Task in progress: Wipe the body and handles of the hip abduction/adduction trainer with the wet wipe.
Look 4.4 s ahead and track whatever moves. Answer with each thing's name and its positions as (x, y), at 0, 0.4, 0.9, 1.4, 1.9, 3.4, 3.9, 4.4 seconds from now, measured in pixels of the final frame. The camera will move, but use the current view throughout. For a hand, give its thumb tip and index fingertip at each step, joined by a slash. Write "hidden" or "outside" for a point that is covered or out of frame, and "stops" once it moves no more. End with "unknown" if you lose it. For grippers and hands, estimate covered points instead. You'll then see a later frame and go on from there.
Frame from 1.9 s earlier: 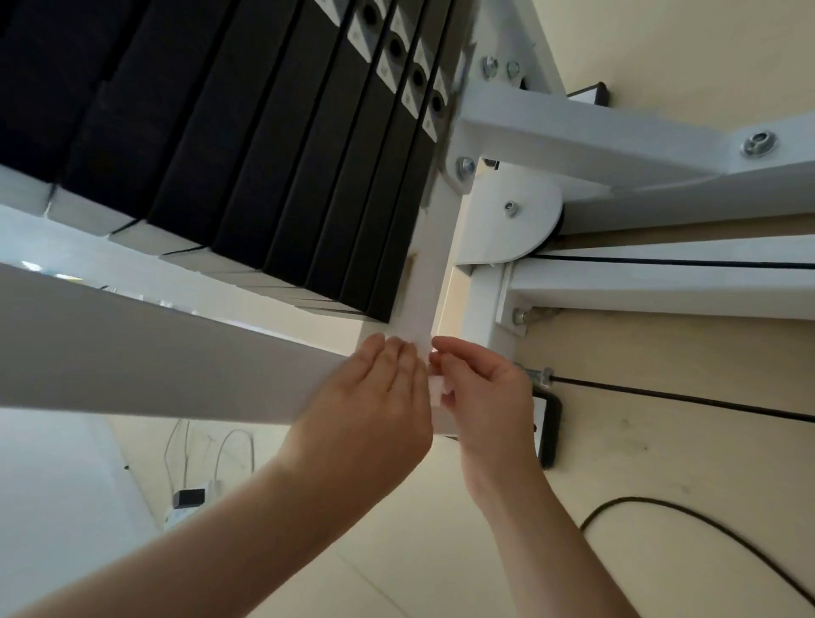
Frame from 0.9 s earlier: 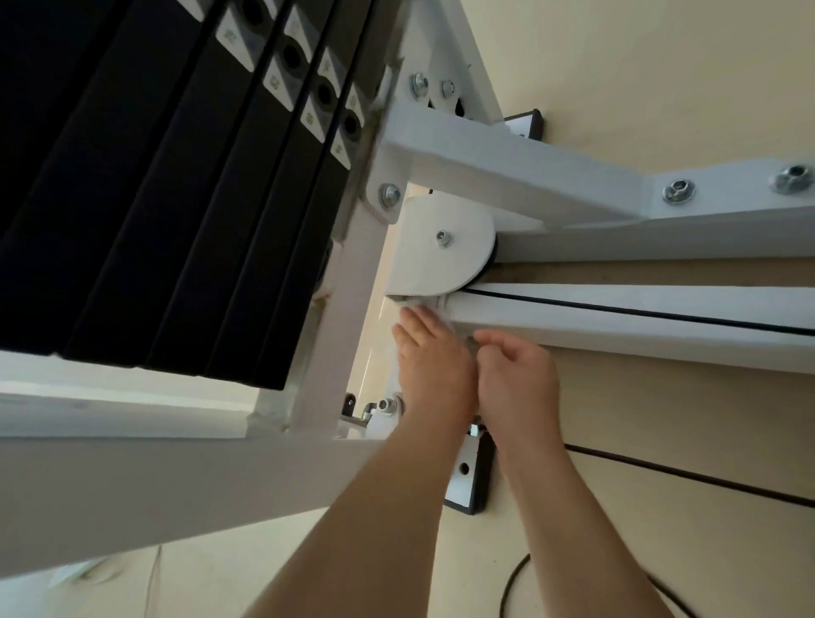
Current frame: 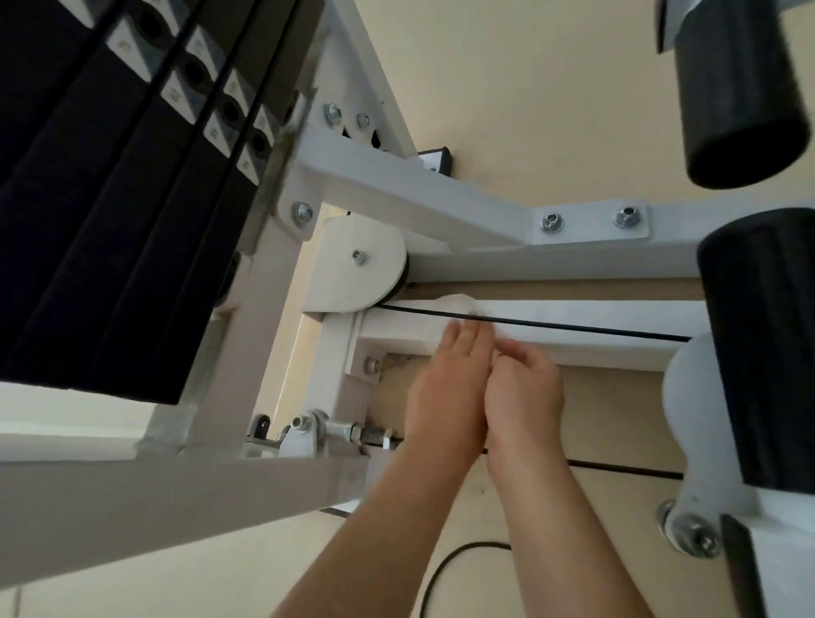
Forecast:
white wet wipe: (456, 310) (504, 341) (284, 435) (363, 444) (318, 525) outside outside hidden
left hand: (484, 363)/(487, 303) (483, 379)/(515, 348) (303, 487)/(302, 457) (391, 497)/(381, 447) (306, 524)/(316, 500) outside (790, 496)/outside outside
right hand: (494, 367)/(487, 340) (487, 379)/(478, 350) (343, 489)/(310, 518) (410, 512)/(394, 476) (392, 533)/(377, 493) outside outside outside

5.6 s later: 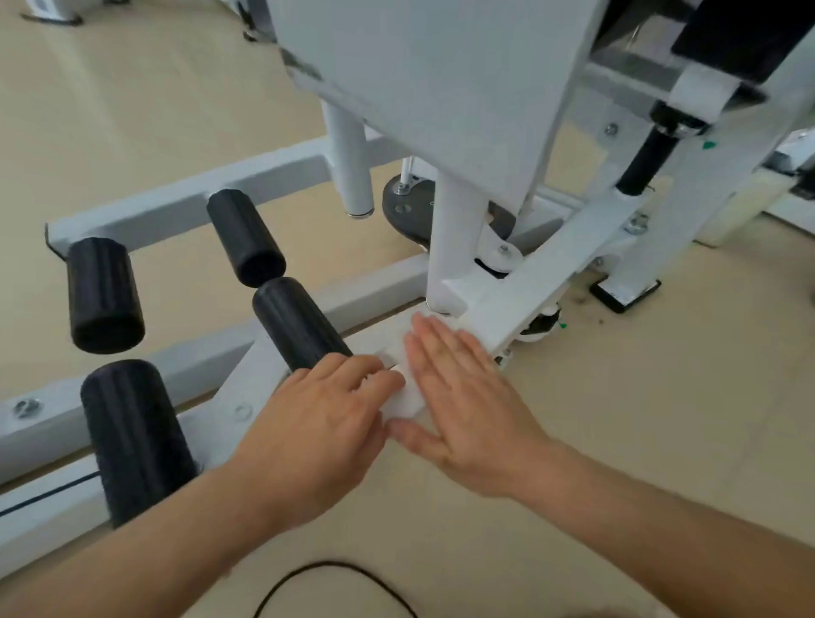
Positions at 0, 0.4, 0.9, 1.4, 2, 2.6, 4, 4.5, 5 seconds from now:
white wet wipe: (414, 363) (461, 309) (483, 308) (483, 288) (391, 358) (161, 523) (137, 555) (145, 503) (202, 494)
left hand: (376, 420)/(395, 391) (420, 380)/(438, 338) (470, 310)/(480, 286) (464, 307)/(477, 286) (361, 386)/(384, 365) (137, 564)/(167, 536) (72, 577)/(84, 558) (106, 524)/(114, 511) (143, 508)/(165, 477)
right hand: (392, 410)/(410, 332) (438, 342)/(452, 304) (470, 356)/(448, 330) (494, 337)/(483, 284) (410, 422)/(368, 384) (226, 571)/(144, 549) outside (98, 607)/(100, 530) outside/(159, 525)

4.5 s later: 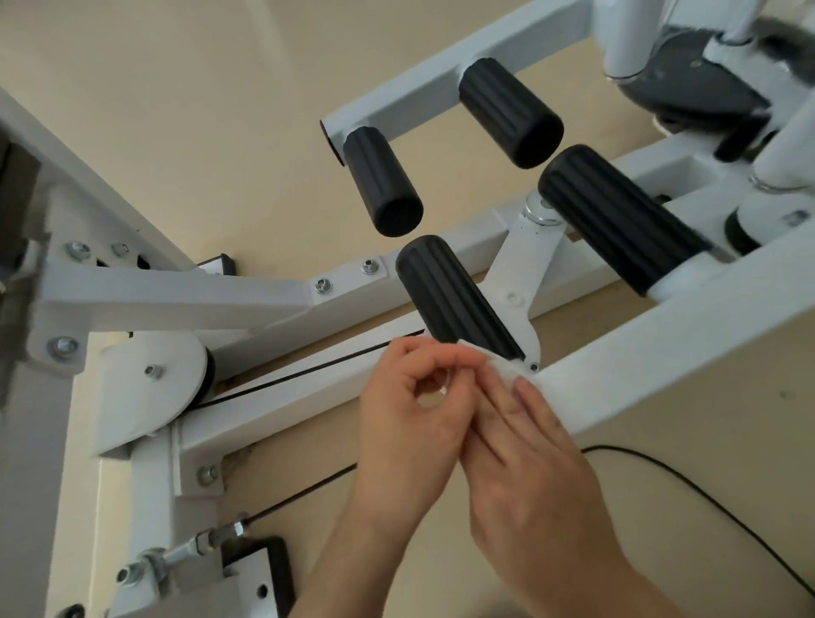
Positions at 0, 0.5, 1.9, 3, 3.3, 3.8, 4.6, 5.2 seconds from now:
white wet wipe: (490, 364) (539, 364) outside outside outside outside outside hidden
left hand: (468, 376)/(491, 363) (507, 365)/(522, 340) (810, 280)/outside outside unknown
right hand: (474, 443)/(449, 383) (490, 477)/(500, 387) outside outside outside outside outside unknown

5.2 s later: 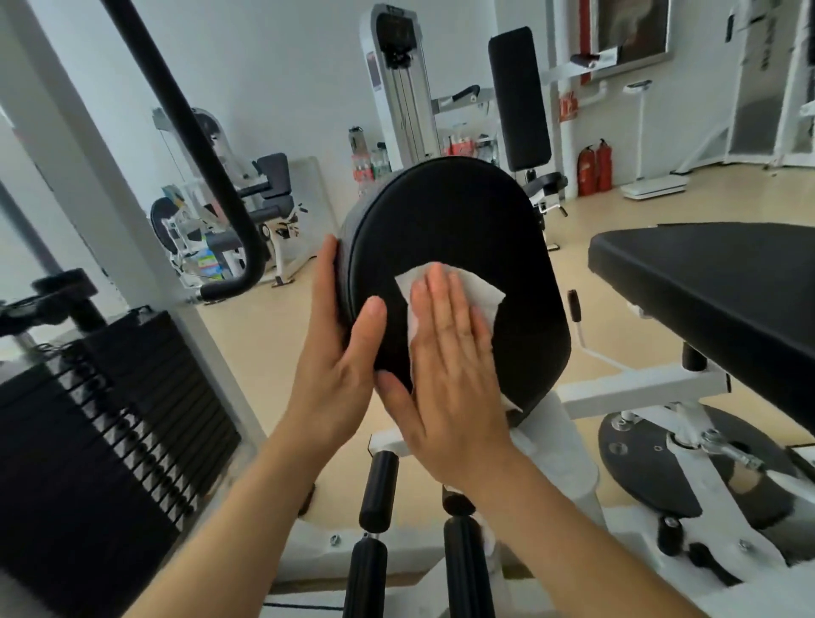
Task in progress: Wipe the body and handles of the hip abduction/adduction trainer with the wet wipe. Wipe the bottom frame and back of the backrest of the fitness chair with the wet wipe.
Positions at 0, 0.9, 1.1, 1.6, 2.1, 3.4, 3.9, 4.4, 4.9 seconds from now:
white wet wipe: (451, 306) (457, 184) (536, 324) (389, 199) hidden (502, 385) (399, 372) (383, 360) (50, 449)
black oval thigh pad with white backing: (452, 287) (458, 313) (456, 306) (480, 305) (436, 344) (465, 306) (480, 299) (463, 315) (471, 299)
left hand: (379, 299)/(333, 233) (350, 236)/(365, 193) (349, 241)/(364, 195) (338, 211)/(364, 182) (374, 269)/(382, 205) (366, 258)/(378, 201) (365, 249)/(380, 196) (358, 257)/(363, 194) outside
right hand: (386, 359)/(425, 282) (431, 210)/(456, 147) (524, 306)/(575, 279) (332, 249)/(353, 186) (390, 239)/(357, 190) (467, 390)/(526, 354) (396, 399)/(382, 336) (324, 393)/(320, 357) outside

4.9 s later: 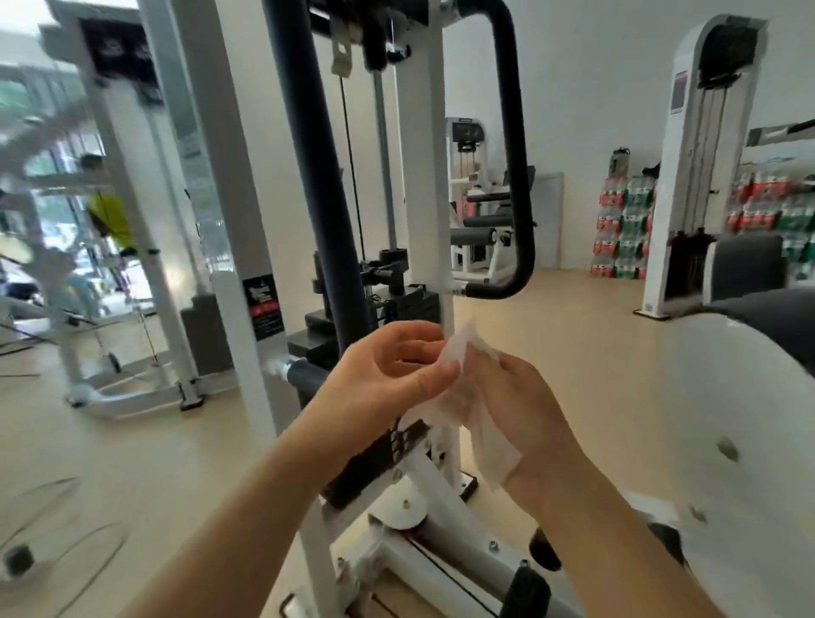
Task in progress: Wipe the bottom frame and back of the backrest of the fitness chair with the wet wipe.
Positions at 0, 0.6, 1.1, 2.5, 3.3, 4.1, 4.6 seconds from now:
white wet wipe: (471, 395) (406, 189) outside outside outside outside outside
left hand: (458, 362)/(451, 333) (378, 137)/(385, 147) outside outside outside outside outside
right hand: (452, 334)/(418, 353) (402, 176)/(394, 171) outside outside outside outside outside

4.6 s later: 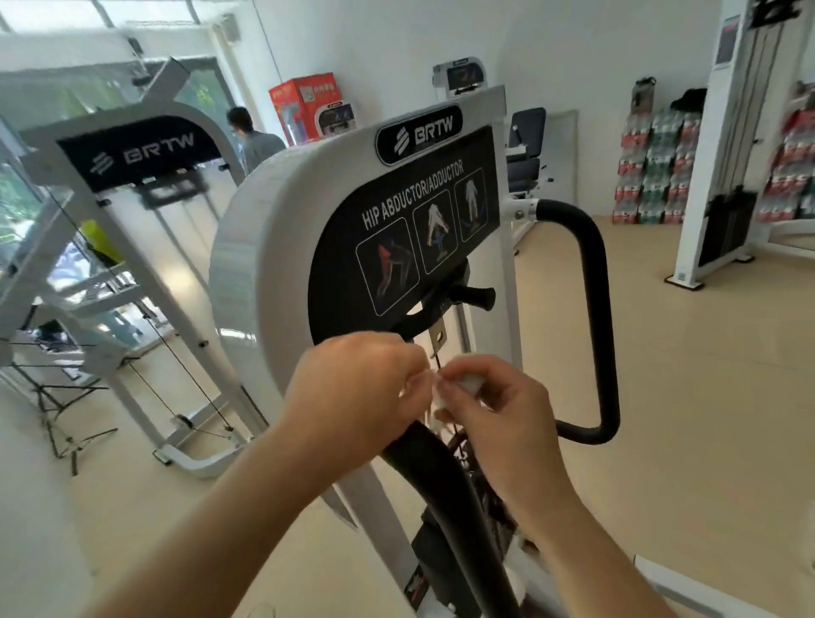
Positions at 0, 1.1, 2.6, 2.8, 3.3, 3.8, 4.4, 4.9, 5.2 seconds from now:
white wet wipe: (452, 389) (387, 266) (383, 252) (383, 297) (394, 441) (449, 482) (471, 501) outside outside
left hand: (433, 357)/(425, 368) (334, 260)/(337, 276) (380, 314)/(384, 325) (333, 375)/(349, 366) (353, 476)/(355, 436) (386, 566)/(404, 536) (466, 567)/(460, 555) outside outside
right hand: (431, 377)/(431, 371) (367, 310)/(358, 265) (372, 271)/(372, 234) (378, 294)/(361, 265) (417, 477)/(383, 450) (422, 551)/(414, 509) (473, 507)/(481, 476) (531, 615)/(533, 617) (547, 569)/(544, 581)

